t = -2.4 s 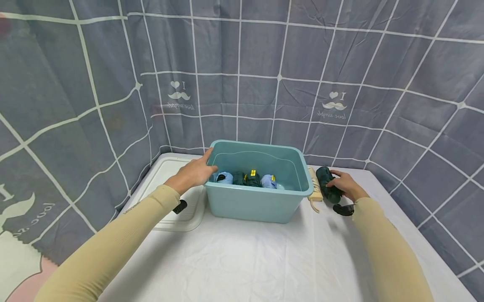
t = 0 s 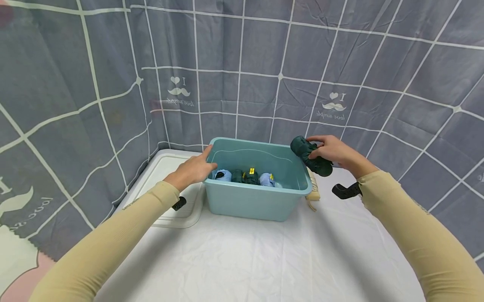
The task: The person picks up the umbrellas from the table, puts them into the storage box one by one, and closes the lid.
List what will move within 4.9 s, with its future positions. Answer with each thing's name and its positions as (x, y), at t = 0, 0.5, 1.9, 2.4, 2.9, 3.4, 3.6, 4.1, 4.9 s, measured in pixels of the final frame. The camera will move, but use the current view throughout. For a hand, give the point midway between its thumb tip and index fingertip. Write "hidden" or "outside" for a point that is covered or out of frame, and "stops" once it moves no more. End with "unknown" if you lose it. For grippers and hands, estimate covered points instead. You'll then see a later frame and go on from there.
dark green folded umbrella: (311, 156) (300, 157) (282, 175) (281, 178) stops
right hand: (305, 148) (291, 150) (274, 168) (273, 173) (272, 174) (270, 162) (274, 159) (287, 151) (311, 149)

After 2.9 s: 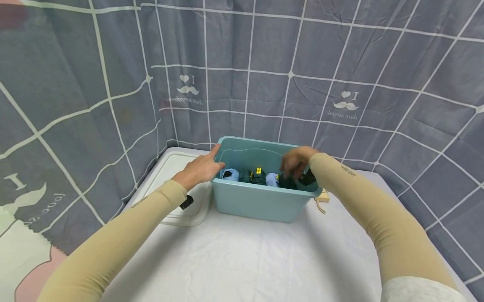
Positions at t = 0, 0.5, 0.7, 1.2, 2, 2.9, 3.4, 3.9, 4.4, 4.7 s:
right hand: (280, 174) (279, 162) (283, 159) (297, 151) (322, 150) (330, 164) (329, 171) (322, 174) (319, 178) (316, 178)

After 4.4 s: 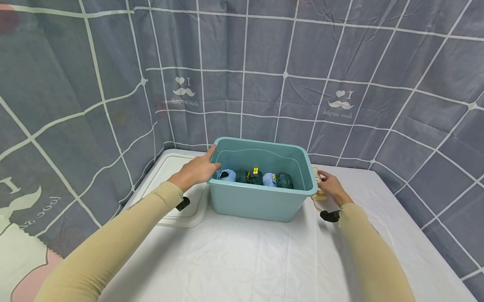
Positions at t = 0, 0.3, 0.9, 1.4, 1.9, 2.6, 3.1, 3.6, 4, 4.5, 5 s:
cream folded umbrella: (319, 186) (319, 186) (319, 185) (320, 185) (321, 184) (322, 171) (327, 160) (324, 156) (313, 154) (298, 154) (286, 158)
right hand: (316, 177) (313, 177) (313, 175) (315, 177) (317, 178) (320, 166) (324, 155) (319, 150) (308, 147) (292, 149) (278, 153)

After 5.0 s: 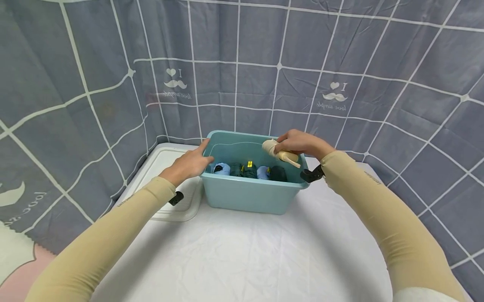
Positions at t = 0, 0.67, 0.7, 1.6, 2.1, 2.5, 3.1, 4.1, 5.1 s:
cream folded umbrella: (280, 152) (267, 157) (267, 157) (261, 165) (257, 171) stops
left hand: (207, 147) (208, 147) (208, 147) (208, 147) (208, 147) (208, 146) (208, 146) (208, 147) (184, 151)
right hand: (272, 147) (260, 157) (260, 157) (254, 165) (254, 163) (265, 153) (288, 153) (296, 158) (297, 159)

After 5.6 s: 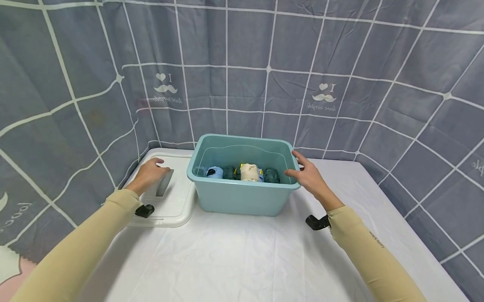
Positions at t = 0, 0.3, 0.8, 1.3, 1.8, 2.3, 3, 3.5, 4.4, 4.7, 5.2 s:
white box lid with gray handle: (163, 185) (163, 185) (163, 185) (163, 184) (164, 185) (161, 181) (158, 161) (158, 147) (173, 133) (183, 132) (198, 138)
left hand: (163, 165) (160, 170) (161, 175) (162, 182) (163, 181) (160, 176) (156, 156) (155, 140) (170, 125) (179, 124) (197, 129)

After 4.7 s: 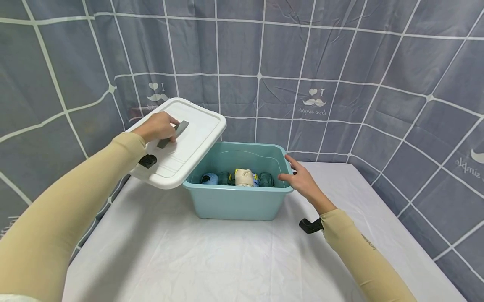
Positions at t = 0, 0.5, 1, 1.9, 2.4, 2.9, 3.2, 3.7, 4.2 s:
white box lid with gray handle: (175, 139) (191, 144) (208, 151) (225, 162) (229, 162) (230, 161) (229, 161) (230, 160) (236, 160)
left hand: (172, 131) (190, 136) (207, 143) (223, 154) (228, 155) (210, 152) (194, 158) (194, 159) (201, 157)

